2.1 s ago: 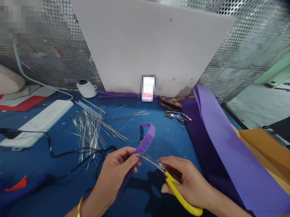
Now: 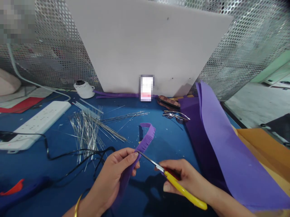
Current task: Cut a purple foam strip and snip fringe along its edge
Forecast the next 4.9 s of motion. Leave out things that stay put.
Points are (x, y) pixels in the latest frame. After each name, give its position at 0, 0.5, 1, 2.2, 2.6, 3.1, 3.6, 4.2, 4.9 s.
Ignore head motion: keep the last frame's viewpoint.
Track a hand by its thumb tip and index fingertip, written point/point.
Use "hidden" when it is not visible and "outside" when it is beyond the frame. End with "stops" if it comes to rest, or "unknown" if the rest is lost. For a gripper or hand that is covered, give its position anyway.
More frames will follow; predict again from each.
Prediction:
right hand: (158, 192)/(165, 185) (157, 189)/(156, 169) (157, 188)/(157, 172) (156, 189)/(170, 184) (161, 193)/(161, 183) (158, 188)/(157, 170) (157, 187)/(158, 173) (156, 184)/(159, 172) (156, 182)/(164, 178)

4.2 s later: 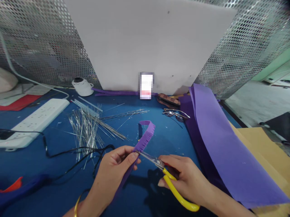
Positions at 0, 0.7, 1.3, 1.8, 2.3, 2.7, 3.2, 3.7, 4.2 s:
right hand: (155, 181)/(158, 170) (156, 180)/(163, 176) (156, 185)/(168, 180) (157, 185)/(155, 165) (156, 184)/(156, 168) (155, 185)/(157, 172) (155, 182)/(161, 175) stops

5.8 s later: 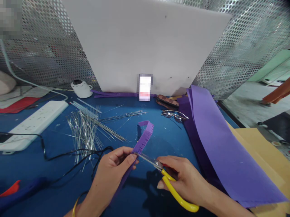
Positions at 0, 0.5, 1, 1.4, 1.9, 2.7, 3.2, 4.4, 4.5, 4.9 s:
right hand: (155, 185)/(157, 173) (155, 183)/(159, 172) (155, 183)/(160, 175) (155, 184)/(162, 177) (156, 187)/(167, 181) (157, 188)/(163, 179) (155, 186)/(158, 173) (155, 184)/(162, 178) (154, 185)/(161, 177) (155, 186)/(166, 181)

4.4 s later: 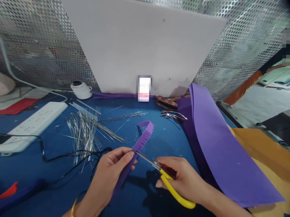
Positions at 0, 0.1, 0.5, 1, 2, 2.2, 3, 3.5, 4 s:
right hand: (154, 185)/(161, 178) (153, 185)/(160, 177) (154, 186)/(164, 181) (154, 186)/(155, 170) (153, 186)/(154, 171) (153, 185)/(154, 170) (154, 186)/(163, 181) (153, 190)/(164, 182) (153, 189)/(164, 182)

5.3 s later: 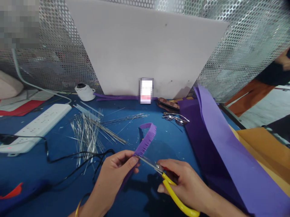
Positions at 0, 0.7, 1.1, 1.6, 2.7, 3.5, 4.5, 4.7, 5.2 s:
right hand: (154, 189)/(155, 173) (155, 187)/(161, 181) (155, 191)/(169, 185) (155, 195)/(171, 184) (156, 190)/(157, 175) (155, 189)/(160, 179) (155, 189)/(158, 178) (155, 188)/(157, 175) (156, 187)/(163, 182)

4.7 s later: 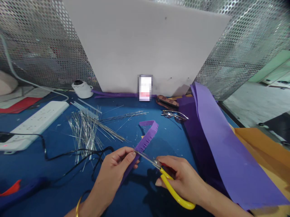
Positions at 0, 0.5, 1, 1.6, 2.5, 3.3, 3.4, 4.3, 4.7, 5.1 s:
right hand: (154, 184)/(155, 171) (154, 183)/(161, 178) (155, 189)/(164, 180) (157, 187)/(157, 171) (154, 184)/(161, 176) (154, 186)/(171, 179) (154, 187)/(170, 180) (156, 189)/(165, 181) (156, 184)/(162, 177) (155, 188)/(164, 180)

